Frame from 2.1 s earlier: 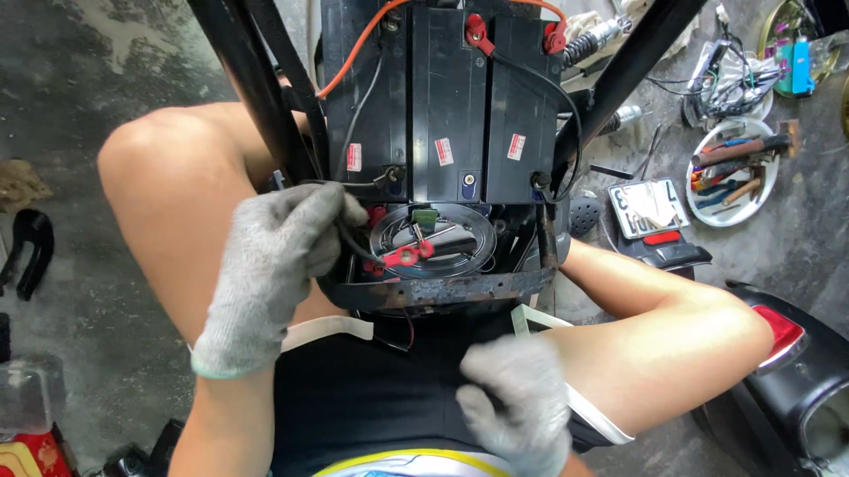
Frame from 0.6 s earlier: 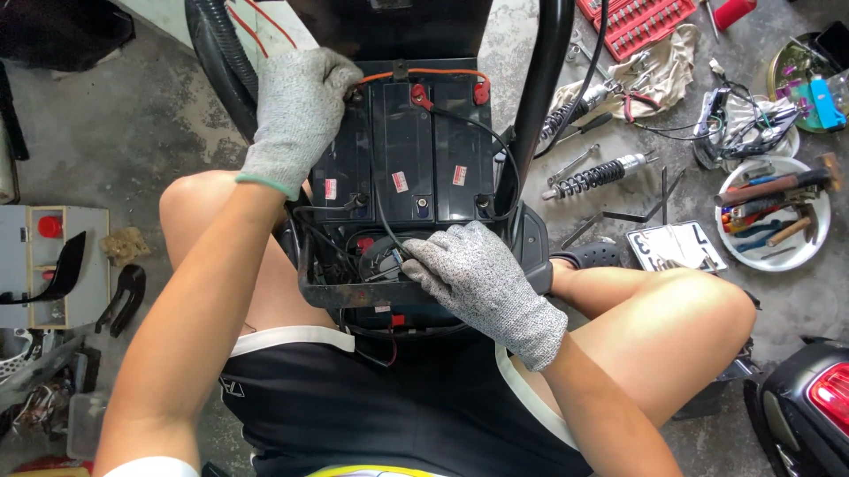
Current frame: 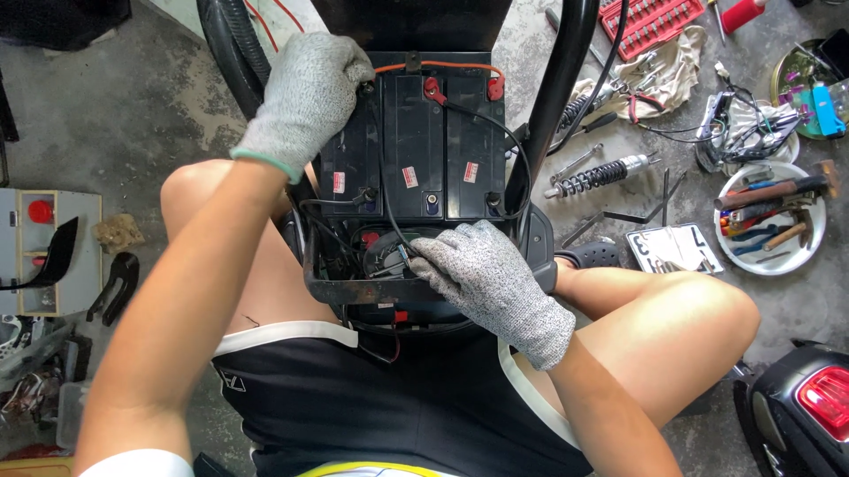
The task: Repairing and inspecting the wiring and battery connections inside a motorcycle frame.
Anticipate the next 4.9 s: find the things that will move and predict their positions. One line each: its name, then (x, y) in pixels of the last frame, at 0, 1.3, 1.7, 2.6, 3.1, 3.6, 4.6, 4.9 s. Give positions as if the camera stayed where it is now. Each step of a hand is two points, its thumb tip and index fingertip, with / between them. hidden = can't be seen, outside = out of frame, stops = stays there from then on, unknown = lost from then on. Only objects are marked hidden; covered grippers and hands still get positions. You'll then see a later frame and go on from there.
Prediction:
short black battery cable with red terminal cap: (382, 183) (385, 186) (390, 186) (393, 190) (406, 193) (401, 204) (395, 224) (398, 227)
left hand: (362, 66)/(365, 71) (342, 84)/(334, 78) (340, 80)/(355, 63) (361, 70)/(368, 66) (370, 58)/(343, 60) (378, 68)/(375, 99) (412, 134)/(408, 125) (413, 138)/(413, 112)
right hand: (417, 273)/(416, 246) (421, 271)/(420, 247) (433, 269)/(427, 240) (435, 266)/(430, 237) (435, 269)/(433, 244) (432, 281)/(431, 259) (426, 309)/(422, 288) (429, 315)/(425, 292)

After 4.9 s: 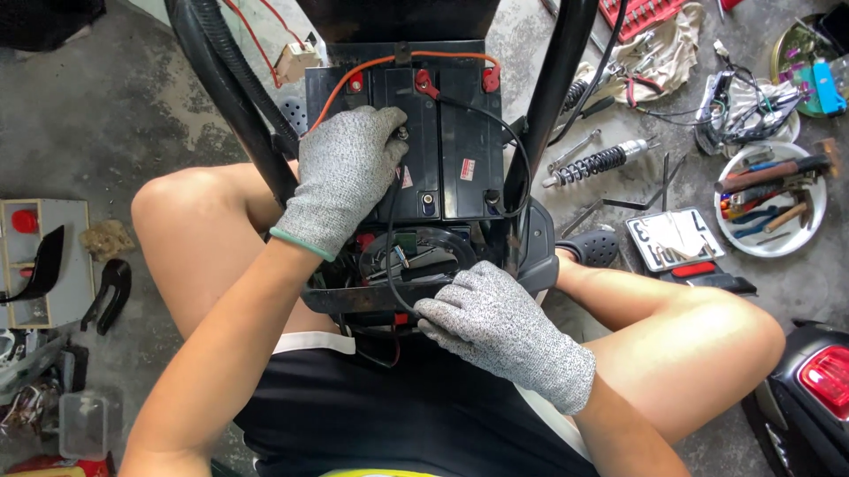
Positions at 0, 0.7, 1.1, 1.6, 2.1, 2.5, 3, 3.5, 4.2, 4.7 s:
short black battery cable with red terminal cap: (390, 242) (416, 241) (434, 233) (454, 221) (595, 211) (558, 220) (574, 229) (234, 335) (181, 111) (181, 111)
left hand: (402, 147)/(400, 119) (400, 124)/(390, 123) (400, 119)/(389, 119) (379, 156)/(383, 160) (426, 348)/(433, 334) (443, 278)/(440, 261) (433, 334)/(425, 328) (286, 378)/(293, 370) (161, 142)/(169, 163) (310, 179)/(343, 178)
right hand: (425, 334)/(420, 309) (466, 316)/(457, 290) (494, 306)/(481, 279) (501, 306)/(492, 274) (561, 304)/(566, 275) (556, 313)/(552, 281) (559, 312)/(569, 286) (376, 394)/(315, 362) (445, 341)/(451, 289) (415, 322)/(414, 282)

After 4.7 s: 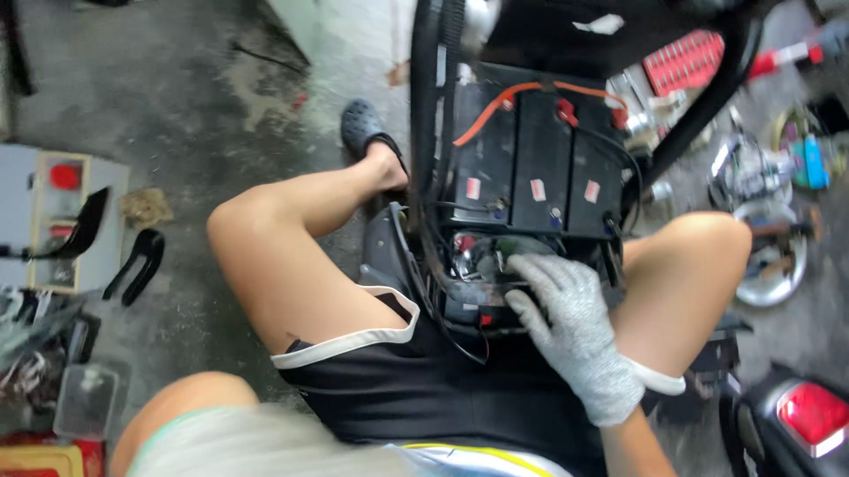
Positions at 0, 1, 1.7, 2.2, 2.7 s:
left hand: (360, 158)/(389, 163) (294, 89)/(292, 18) (325, 230)/(281, 159) (410, 248)/(424, 233) (443, 216)/(445, 196)
right hand: (510, 299)/(515, 262) (485, 307)/(485, 265) (475, 216)/(475, 198) (479, 220)/(474, 201) (475, 224)/(475, 203)

